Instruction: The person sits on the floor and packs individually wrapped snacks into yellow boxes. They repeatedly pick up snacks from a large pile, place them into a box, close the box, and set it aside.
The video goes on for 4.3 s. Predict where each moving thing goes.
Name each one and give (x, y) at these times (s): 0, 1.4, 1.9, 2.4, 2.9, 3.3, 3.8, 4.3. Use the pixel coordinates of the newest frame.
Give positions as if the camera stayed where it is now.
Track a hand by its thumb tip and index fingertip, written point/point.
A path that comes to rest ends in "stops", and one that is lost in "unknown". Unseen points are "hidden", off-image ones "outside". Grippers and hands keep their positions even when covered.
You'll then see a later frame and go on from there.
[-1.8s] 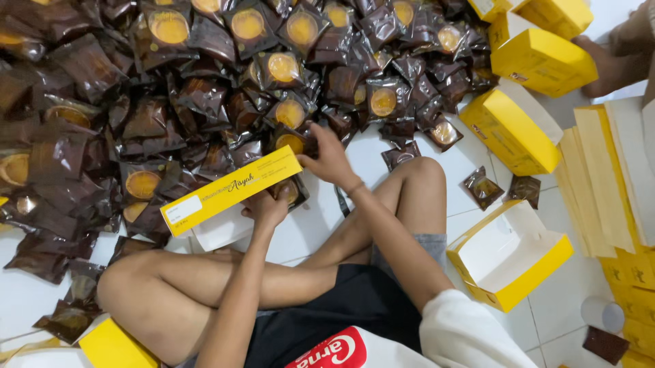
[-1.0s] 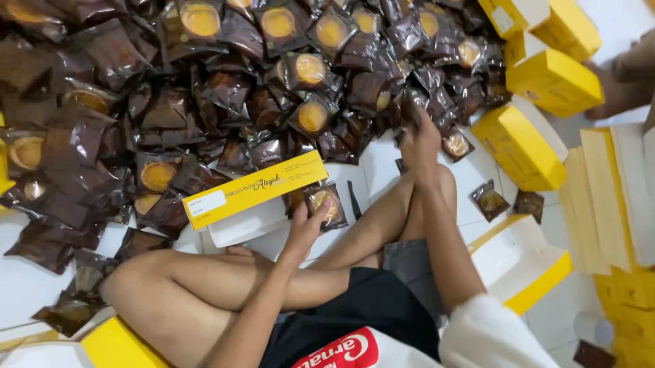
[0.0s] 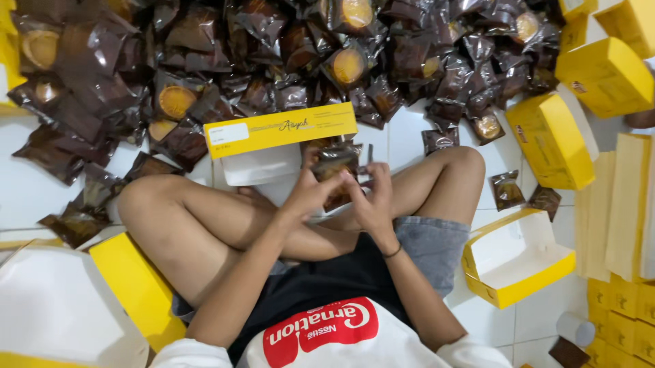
yellow snack box: (281, 141) (281, 141) (281, 141) (281, 141) (281, 141) (281, 141) (279, 139) (338, 151)
bunch of brown wrapped snacks: (336, 172) (274, 160) (283, 155) stops
bunch of brown wrapped snacks: hidden (364, 109) (376, 95) (374, 181) (371, 166) (352, 171) (243, 166) (295, 173)
left hand: (351, 176)/(332, 154) (283, 137)/(277, 143) (291, 153)/(282, 148) (358, 170)/(366, 159) (348, 156)/(342, 142) (333, 169)/(347, 176) (253, 178)/(200, 120) (275, 162)/(283, 130)
right hand: (348, 181)/(362, 179) (336, 157)/(364, 147) (381, 112)/(384, 95) (392, 178)/(394, 157) (404, 166)/(417, 159) (355, 182)/(379, 150) (262, 175)/(275, 141) (395, 160)/(431, 132)

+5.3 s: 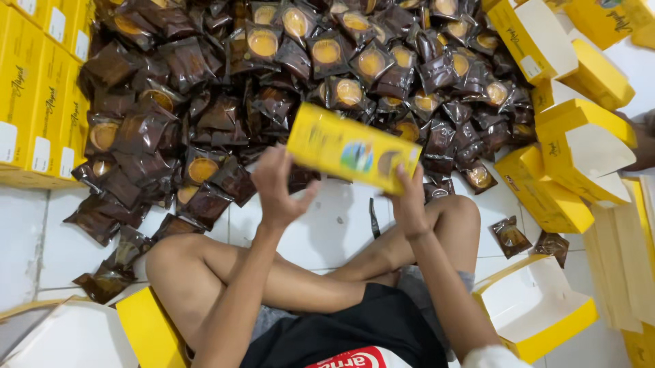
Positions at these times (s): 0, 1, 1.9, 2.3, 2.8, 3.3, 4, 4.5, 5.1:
yellow snack box: (534, 307) (527, 311) (323, 225) (340, 221) (340, 221) (340, 221) (345, 197) (358, 201) (337, 197)
bunch of brown wrapped snacks: hidden hidden (418, 138) (335, 152) (277, 147) (281, 152) (345, 215) (357, 212) (374, 208)
left hand: (318, 188)/(292, 158) (511, 343)/(514, 306) (313, 252)/(294, 192) (337, 178)/(336, 153) (300, 140)/(293, 139) (262, 150)/(280, 151) (300, 225)/(296, 199) (302, 234)/(308, 203) (266, 148)/(276, 145)
right hand: (401, 170)/(409, 162) (546, 346)/(578, 359) (406, 151)/(437, 126) (351, 161)/(363, 132) (318, 108)/(323, 126) (307, 141)/(306, 129) (347, 208)/(362, 183) (350, 222)/(374, 192) (332, 113)/(325, 92)

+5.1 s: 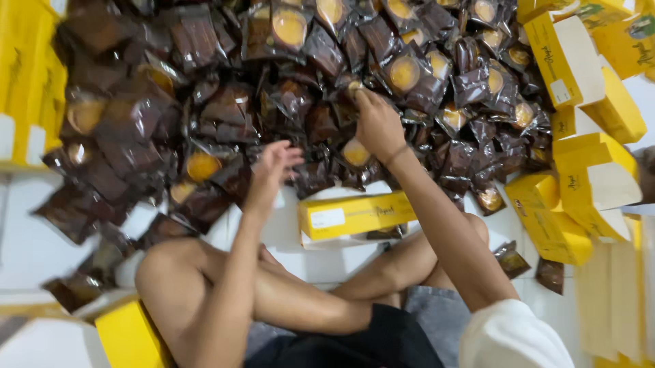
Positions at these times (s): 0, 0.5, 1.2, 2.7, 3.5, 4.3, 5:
bunch of brown wrapped snacks: (353, 94) (282, 148) (287, 158) (350, 216) (331, 228) stops
bunch of brown wrapped snacks: hidden hidden hidden hidden (410, 254) (377, 264) (375, 274)
left hand: (283, 154)/(290, 148) (284, 141)/(295, 138) (287, 166)/(286, 148) (386, 241)/(376, 209) (406, 251)/(398, 233) (399, 264)/(380, 243) (372, 264)/(360, 238)
right hand: (354, 119)/(350, 95) (328, 148)/(332, 118) (291, 182)/(321, 137) (416, 219)/(424, 194) (427, 237)/(424, 235) (422, 197)/(432, 185) (371, 287)/(388, 259)

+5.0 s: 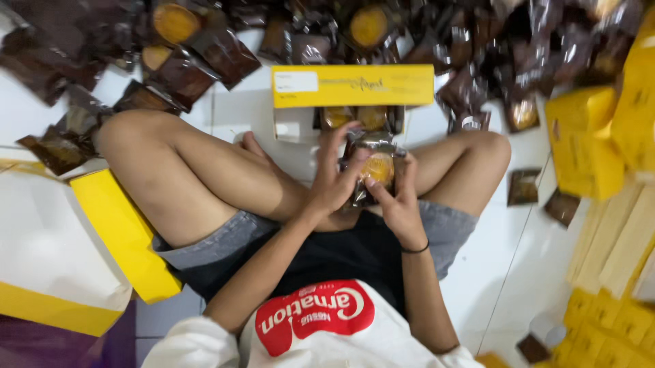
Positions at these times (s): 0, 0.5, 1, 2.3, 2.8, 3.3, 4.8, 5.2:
yellow snack box: (350, 98) (345, 94) (361, 99) (361, 114) (357, 108) (354, 105) hidden hidden
yellow snack box: outside outside outside outside outside outside outside (417, 114)
bunch of brown wrapped snacks: (372, 118) (372, 118) (387, 120) hidden hidden hidden hidden hidden
bunch of brown wrapped snacks: (375, 170) (288, 121) (315, 121) hidden hidden hidden hidden hidden
left hand: (372, 156)/(363, 127) (294, 124)/(266, 63) (298, 132)/(295, 72) (314, 149)/(318, 111) (278, 126)/(299, 90) (350, 144)/(358, 86) (375, 139)/(351, 144) (344, 96)/(363, 70)
right hand: (369, 185)/(392, 157) (268, 149)/(275, 104) (418, 104)/(454, 69) (409, 148)/(398, 115) (430, 112)/(427, 85) (369, 140)/(390, 107) (628, 123)/(636, 128) (396, 210)/(407, 168)

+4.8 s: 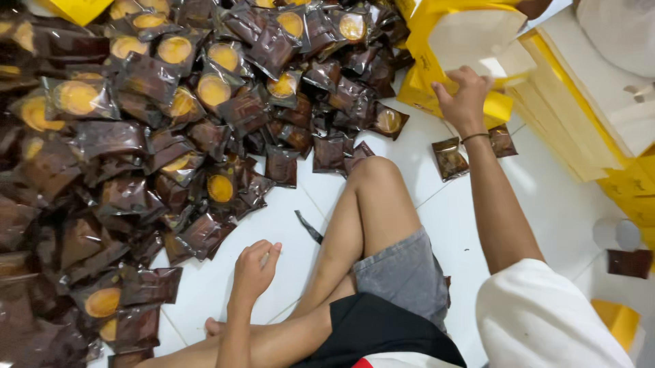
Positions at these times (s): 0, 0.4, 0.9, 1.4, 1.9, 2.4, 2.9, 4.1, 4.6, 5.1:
yellow snack box: (473, 46) (269, 228) (227, 256) (243, 264) stops
bunch of brown wrapped snacks: hidden hidden hidden (52, 158) (106, 266) (73, 287) (69, 297) (228, 301) stops
bunch of brown wrapped snacks: hidden hidden hidden hidden hidden hidden hidden (140, 162) (110, 240) (89, 275)
left hand: (279, 251)/(267, 269) (206, 269)/(222, 225) (149, 292)/(154, 265) (160, 262)/(179, 245) (117, 258)/(130, 252) (64, 294)/(78, 271) (74, 300)/(76, 279) (157, 276)/(149, 255) (127, 297)/(94, 251) (43, 315)/(74, 261)
right hand: (430, 83)/(442, 79) (298, 320)/(291, 274) (284, 279)/(268, 285) (85, 205)/(42, 146) (22, 163)/outside (4, 145)/outside (39, 303)/(53, 260) (194, 204)/(144, 178) (130, 250)/(127, 245) (142, 197)/(146, 207)

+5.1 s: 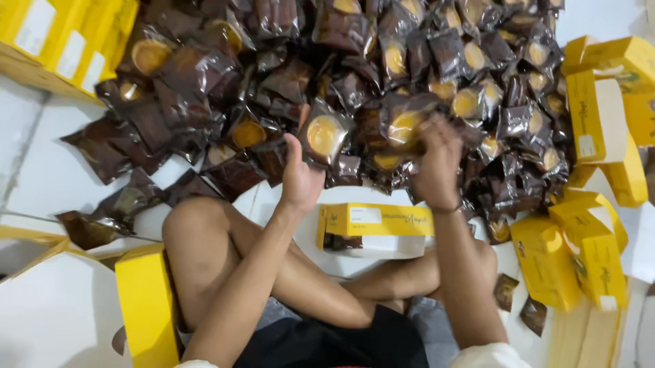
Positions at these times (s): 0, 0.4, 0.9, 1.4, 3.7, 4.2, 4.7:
bunch of brown wrapped snacks: (323, 136) (342, 167) (338, 168) (347, 176) (368, 229) stops
left hand: (281, 130)/(317, 114) (358, 189)/(346, 157) (307, 162)/(334, 146) (338, 172)/(346, 153) unknown
right hand: (417, 133)/(411, 140) (365, 158)/(373, 144) (386, 79)/(400, 62) (363, 199)/(366, 176) (368, 266)/(374, 242) (365, 265)/(370, 240) (372, 265)/(376, 241)

